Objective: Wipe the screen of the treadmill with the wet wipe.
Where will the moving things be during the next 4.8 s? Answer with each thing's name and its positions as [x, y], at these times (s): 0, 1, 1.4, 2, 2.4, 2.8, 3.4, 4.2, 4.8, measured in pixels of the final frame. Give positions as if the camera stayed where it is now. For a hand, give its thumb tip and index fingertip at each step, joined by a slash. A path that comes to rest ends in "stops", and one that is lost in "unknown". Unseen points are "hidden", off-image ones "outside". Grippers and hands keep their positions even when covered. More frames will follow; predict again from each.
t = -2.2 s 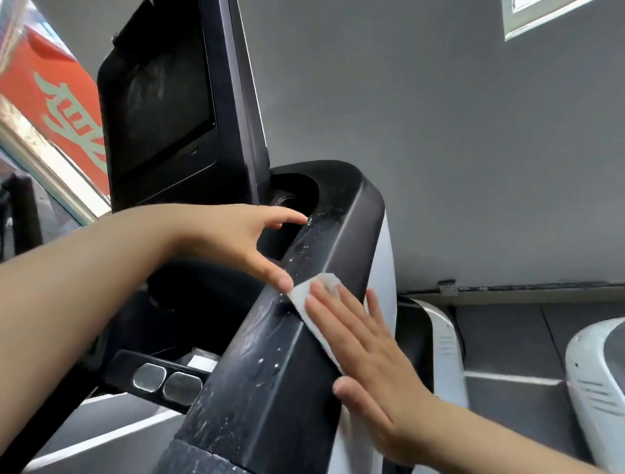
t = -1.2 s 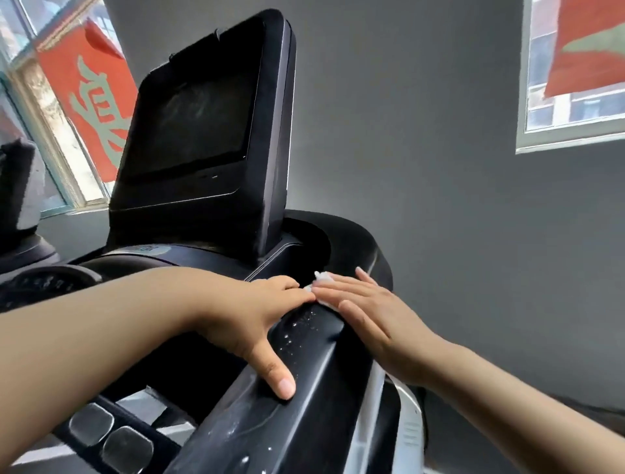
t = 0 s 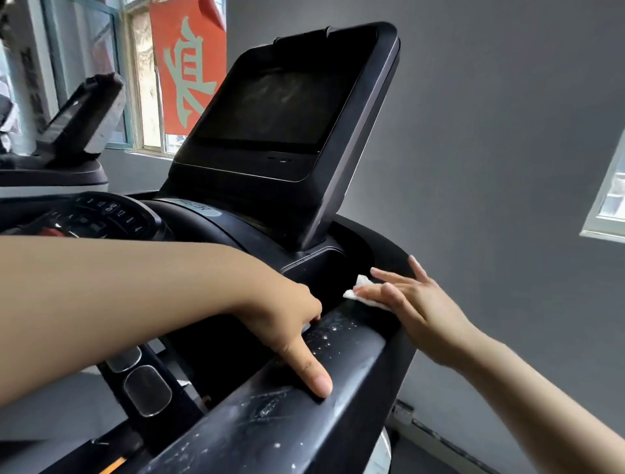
white wet wipe: [363, 291] [398, 291] [403, 297] [386, 309] [399, 311] [401, 314] [377, 318] [341, 446] [392, 353]
right hand: [382, 285]/[344, 292] [384, 266]/[359, 284] [379, 294]/[367, 294] [349, 293]/[349, 296] [400, 278]/[386, 279] [408, 281]/[390, 277] [406, 281]/[386, 275] [422, 396]/[408, 370] [422, 357]/[423, 310]

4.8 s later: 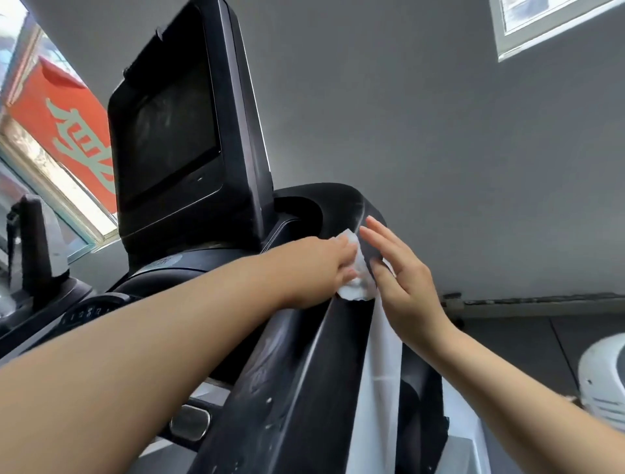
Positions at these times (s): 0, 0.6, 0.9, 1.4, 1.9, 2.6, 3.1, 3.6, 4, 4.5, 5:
white wet wipe: [357, 271] [388, 230] [345, 302] [322, 335] [317, 411] [369, 337] [379, 287] [385, 285] [367, 318] [367, 355] [379, 429]
left hand: [355, 266]/[357, 246] [345, 280]/[348, 237] [328, 285]/[334, 252] [298, 329]/[328, 293] outside/[322, 326] outside/[305, 308] outside/[308, 306] outside/[306, 304] outside/[306, 306] outside/[307, 305] outside/[308, 305]
right hand: [374, 260]/[355, 225] [388, 223]/[384, 212] [341, 340]/[331, 280] [311, 369]/[316, 290] [296, 459]/[313, 349] [361, 350]/[377, 304] [375, 297]/[384, 266] [384, 293]/[389, 267] [369, 332]/[373, 289] [367, 381]/[374, 332] outside/[383, 408]

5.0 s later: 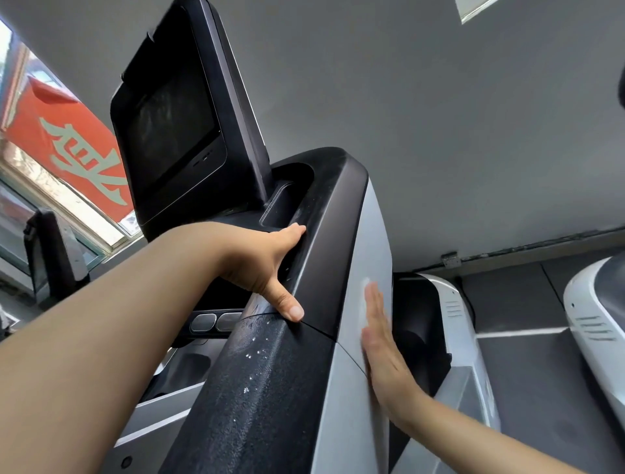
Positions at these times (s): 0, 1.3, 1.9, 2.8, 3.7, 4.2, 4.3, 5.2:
white wet wipe: [366, 293] [308, 263] [315, 361] [372, 345] [386, 372] [386, 391] [379, 415] [271, 369]
left hand: [298, 326]/[307, 224] outside/[270, 307] outside/[266, 317] outside/[284, 320] outside/[281, 316] outside/[282, 314] outside/[282, 310] outside/[222, 470]
right hand: [364, 330]/[370, 285] [315, 286]/[307, 240] [306, 412]/[317, 330] [368, 349]/[376, 316] [386, 383]/[390, 353] [382, 398]/[388, 369] [375, 425]/[391, 386] [258, 400]/[277, 324]

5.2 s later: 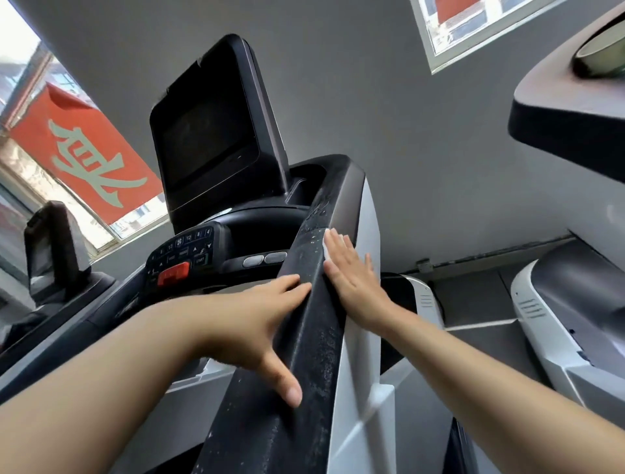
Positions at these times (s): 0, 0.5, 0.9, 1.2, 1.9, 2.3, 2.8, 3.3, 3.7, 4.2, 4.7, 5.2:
white wet wipe: [326, 246] [325, 278] [337, 263] [334, 315] [359, 298] [352, 302] [362, 334] [364, 322] [347, 319] [350, 331] [323, 322] [316, 317]
left hand: [296, 400]/[312, 274] [273, 438]/[304, 294] [271, 428]/[300, 292] [276, 432]/[300, 293] [270, 432]/[300, 292] [289, 416]/[298, 297] [311, 335]/[295, 289] [315, 335]/[296, 282] [326, 344]/[298, 295] [326, 334]/[272, 295] [274, 293]/[282, 301] [256, 294]/[285, 305]
right hand: [322, 256]/[327, 227] [321, 292]/[325, 256] [338, 265]/[344, 247] [335, 319]/[340, 284] [357, 303]/[362, 278] [349, 308]/[356, 282] [361, 344]/[367, 316] [361, 331]/[367, 303] [341, 326]/[349, 293] [347, 344]/[354, 304] [319, 330]/[328, 286] [312, 343]/[327, 288]

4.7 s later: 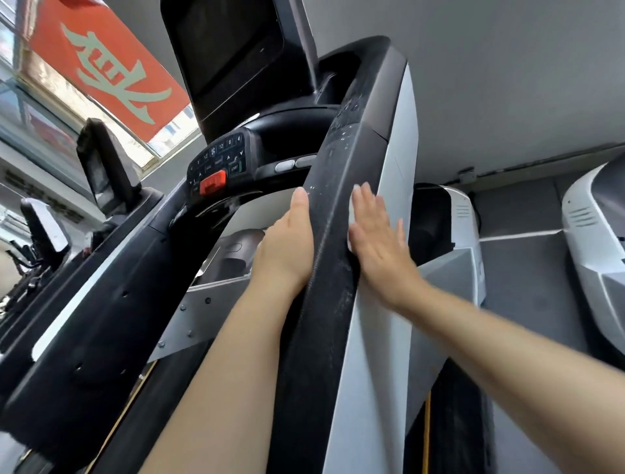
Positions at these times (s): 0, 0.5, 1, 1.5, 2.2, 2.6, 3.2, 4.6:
white wet wipe: [352, 213] [345, 206] [333, 224] [349, 238] [387, 249] [401, 237] [401, 256] [367, 301]
left hand: [305, 181]/[313, 197] [290, 180]/[317, 198] [281, 188]/[311, 196] [294, 201]/[301, 202] [351, 191]/[346, 182] [351, 191]/[345, 177] [349, 191]/[345, 173] [346, 189]/[345, 166]
right hand: [347, 218]/[358, 181] [341, 226]/[356, 180] [319, 261]/[334, 209] [337, 241]/[366, 211] [380, 250]/[393, 237] [400, 237]/[407, 234] [402, 253]/[407, 248] [363, 299]/[384, 272]

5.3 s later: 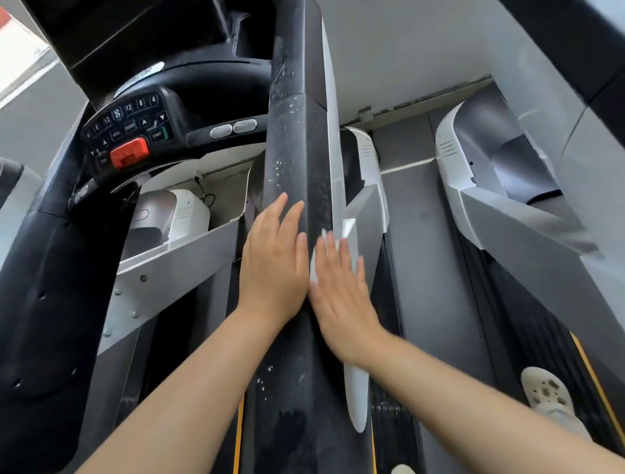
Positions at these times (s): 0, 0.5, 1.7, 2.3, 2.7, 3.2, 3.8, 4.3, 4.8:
white wet wipe: [316, 259] [341, 254] [348, 261] [349, 225] [354, 279] [352, 299] [345, 288] [335, 352] [319, 401]
left hand: [300, 231]/[294, 206] [316, 246]/[313, 222] [316, 245]/[312, 220] [314, 245]/[312, 221] [313, 243]/[311, 220] [312, 244]/[309, 219] [311, 245]/[310, 218] [313, 244]/[311, 218] [299, 238]/[300, 207]
right hand: [316, 279]/[321, 234] [336, 261]/[342, 241] [349, 263]/[355, 242] [353, 223]/[355, 214] [355, 279]/[359, 264] [352, 320]/[355, 289] [345, 287]/[349, 262] [340, 346]/[343, 305] [311, 434]/[322, 362]

